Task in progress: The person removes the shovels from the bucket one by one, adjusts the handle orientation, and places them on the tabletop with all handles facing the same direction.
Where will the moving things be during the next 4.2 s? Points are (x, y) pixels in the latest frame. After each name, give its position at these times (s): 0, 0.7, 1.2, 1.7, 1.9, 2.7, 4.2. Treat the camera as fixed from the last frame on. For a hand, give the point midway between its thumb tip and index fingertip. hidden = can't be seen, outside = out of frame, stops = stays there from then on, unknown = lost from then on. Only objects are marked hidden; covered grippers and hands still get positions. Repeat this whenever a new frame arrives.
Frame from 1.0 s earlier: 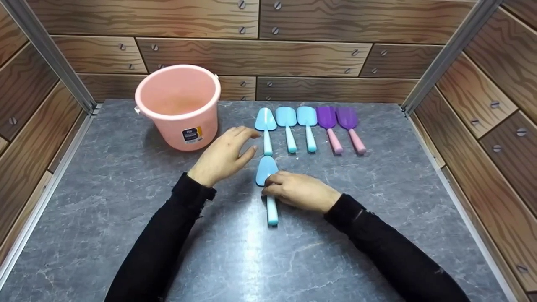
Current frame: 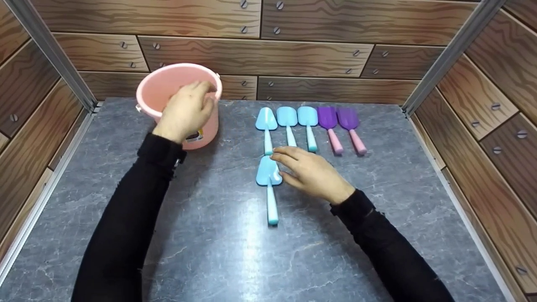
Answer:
left hand: (223, 101) (209, 114) unknown

